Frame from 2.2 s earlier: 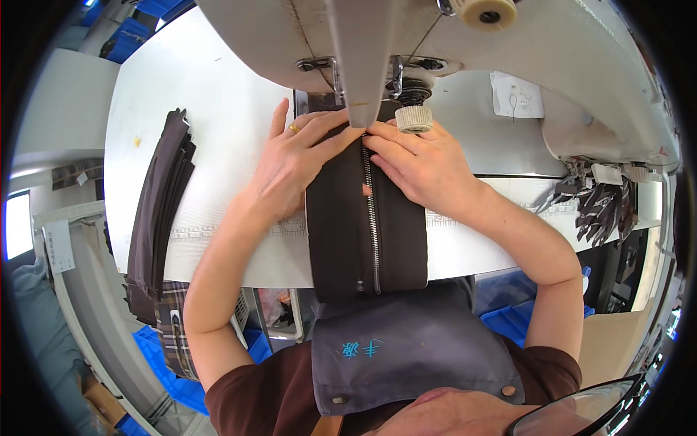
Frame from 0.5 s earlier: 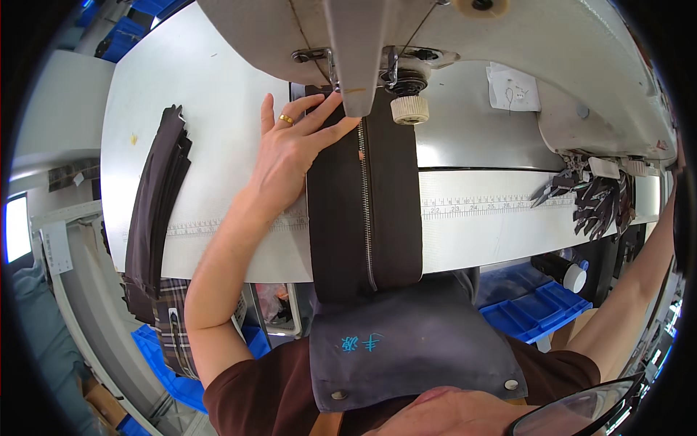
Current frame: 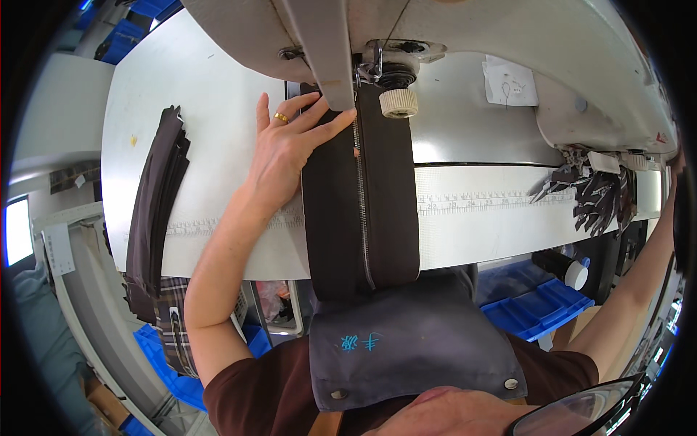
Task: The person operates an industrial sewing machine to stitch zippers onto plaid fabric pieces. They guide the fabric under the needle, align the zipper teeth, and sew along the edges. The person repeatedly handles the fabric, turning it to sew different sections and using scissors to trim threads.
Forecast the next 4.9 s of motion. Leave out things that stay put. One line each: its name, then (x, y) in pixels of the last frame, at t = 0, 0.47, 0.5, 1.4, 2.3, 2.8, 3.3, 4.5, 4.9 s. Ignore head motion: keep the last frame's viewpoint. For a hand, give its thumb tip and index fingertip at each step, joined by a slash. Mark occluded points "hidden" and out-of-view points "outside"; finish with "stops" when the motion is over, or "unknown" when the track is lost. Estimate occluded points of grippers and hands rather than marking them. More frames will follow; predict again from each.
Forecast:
left hand: (320, 145)/(351, 112) (311, 138)/(352, 109) (311, 138)/(352, 109) (315, 135)/(357, 108) (313, 137)/(337, 116) (317, 143)/(346, 124) (313, 154)/(355, 127) (310, 137)/(355, 109) (310, 136)/(356, 108)

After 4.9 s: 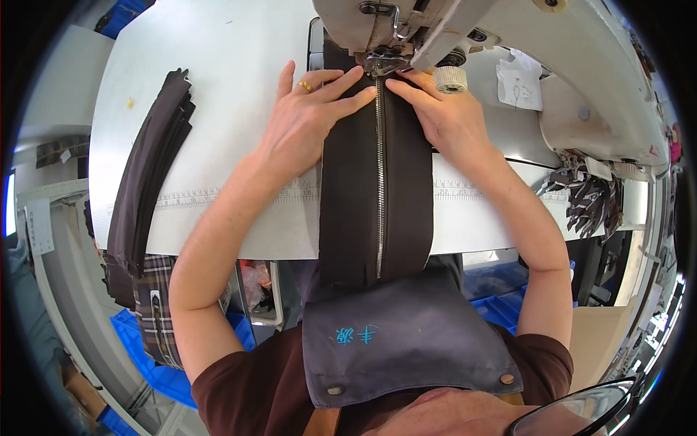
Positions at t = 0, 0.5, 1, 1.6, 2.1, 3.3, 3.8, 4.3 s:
plaid zipper panel with dark lining: (378, 171) (382, 178) (380, 179) (379, 187) (378, 173) (379, 168) (379, 159) (379, 146)
left hand: (322, 114)/(373, 90) (331, 220)/(338, 211) (331, 228)/(354, 217) (318, 228)/(343, 202) (340, 229)/(362, 215) (353, 125)/(362, 104) (352, 125)/(362, 97) (356, 138)/(367, 101)
right hand: (416, 103)/(390, 81) (447, 161)/(440, 145) (400, 233)/(384, 200) (393, 253)/(379, 228) (393, 256)/(381, 232) (396, 265)/(374, 241) (394, 250)/(375, 223) (391, 259)/(373, 231)

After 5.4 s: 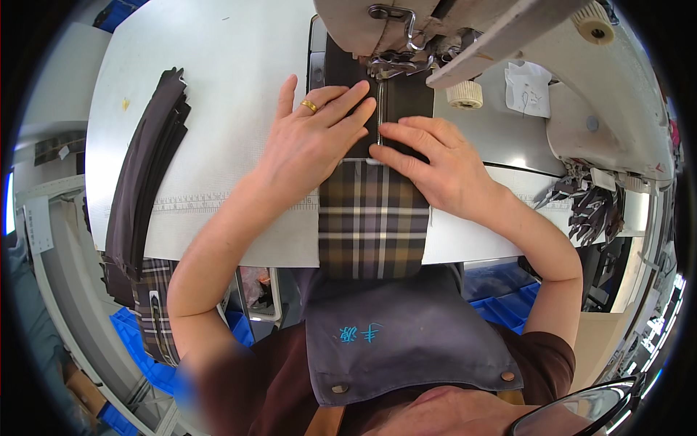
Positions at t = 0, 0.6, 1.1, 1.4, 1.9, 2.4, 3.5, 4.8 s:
plaid zipper panel with dark lining: (378, 114) (376, 134) (375, 136) (371, 136) (344, 110) (357, 142) (372, 131) (372, 123)
left hand: (358, 133)/(366, 104) (352, 117)/(363, 96) (349, 104)/(357, 88) (362, 86)/(362, 78) (361, 80)/(363, 74) (361, 83)/(363, 78) (340, 91)/(364, 84) (341, 83)/(360, 80)
right hand: (408, 166)/(376, 148) (409, 118)/(385, 101) (398, 88)/(400, 87) (375, 96)/(380, 79) (355, 142)/(353, 125) (377, 173)/(371, 127) (414, 114)/(387, 91) unknown

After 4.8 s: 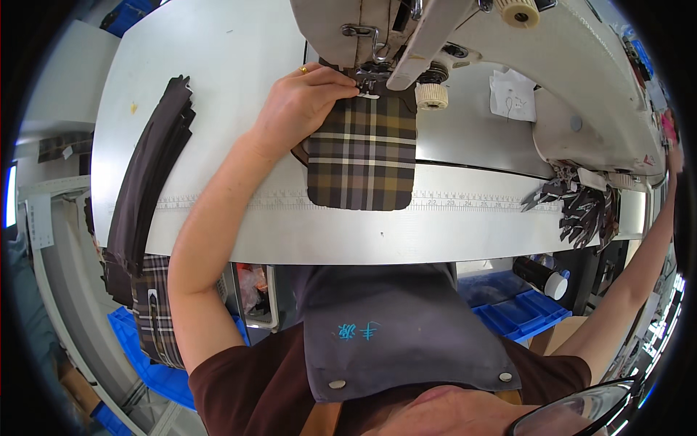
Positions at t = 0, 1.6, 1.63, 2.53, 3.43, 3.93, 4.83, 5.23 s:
plaid zipper panel with dark lining: (363, 131) (363, 130) (363, 130) (295, 164) (278, 156) (300, 153) hidden hidden
metal scissors: (541, 195) (541, 195) (541, 195) (500, 179) (412, 119) (537, 157) stops
plaid panel with zipper slot: hidden hidden hidden hidden hidden hidden (157, 313) (141, 297)
left hand: (333, 94)/(351, 91) (331, 95)/(346, 92) (329, 92)/(343, 88) (314, 234)/(315, 229) (257, 222)/(259, 195) (271, 135)/(262, 137) (162, 275)/(156, 273) (127, 293)/(128, 289)

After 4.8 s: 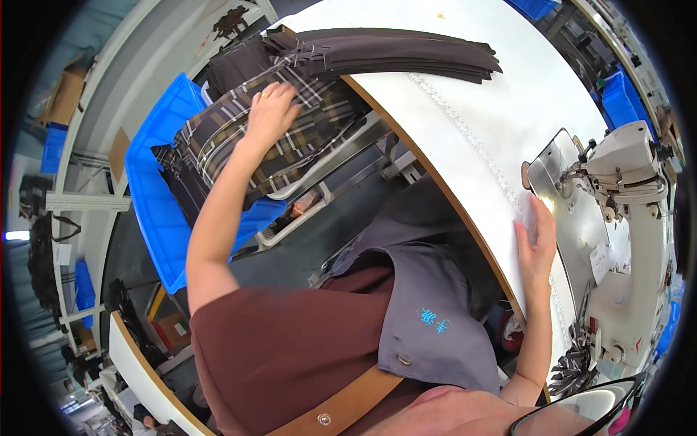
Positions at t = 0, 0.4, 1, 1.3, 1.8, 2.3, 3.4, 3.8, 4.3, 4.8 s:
plaid panel with zipper slot: (245, 118) (242, 95) (537, 174) (506, 198) (506, 190) (518, 215) (505, 215) (504, 202) (525, 209) (525, 209)
brown zipper with metal teeth: hidden hidden hidden hidden hidden hidden hidden hidden (562, 327) (559, 275)
left hand: (286, 105)/(283, 98) (236, 78)/(238, 78) (620, 97)/(626, 88) (549, 128)/(552, 126) (525, 156)/(538, 142) (534, 195)/(543, 184) (524, 187)/(539, 179) (525, 177)/(538, 171) (539, 273)/(554, 261) (496, 296)/(496, 300)
right hand: (519, 225)/(534, 196) (522, 225)/(532, 202) (515, 200)/(519, 176) (503, 253)/(512, 226) (537, 209)/(542, 195) (558, 220)/(561, 212) (555, 245)/(561, 243) (578, 366)/(583, 361) (547, 340)/(558, 335) (559, 272)/(573, 260)

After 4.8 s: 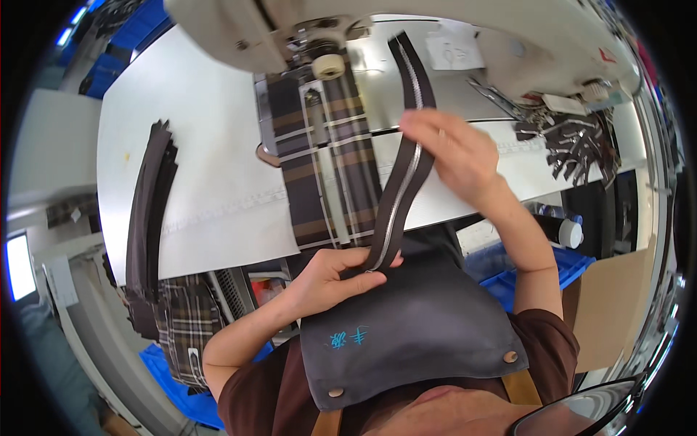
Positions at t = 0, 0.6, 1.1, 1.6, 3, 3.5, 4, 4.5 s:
brown zipper with metal teeth: (416, 153) (342, 159) (336, 164) (338, 165) (343, 159) (340, 164) stops
dark lining strip: hidden hidden hidden hidden (146, 223) (148, 211) (181, 211) (274, 242)
left hand: (381, 265)/(396, 253) (319, 196)/(330, 190) (300, 119)/(305, 106) (303, 121)/(310, 106) (154, 178)/(152, 177) (151, 178)/(154, 172) (193, 210)/(188, 203) (254, 269)/(273, 234)
right hand: (416, 147)/(401, 129) (341, 114)/(329, 104) (337, 118)/(326, 109) (340, 116)/(324, 106) (336, 117)/(329, 102) (334, 118)/(326, 102) stops

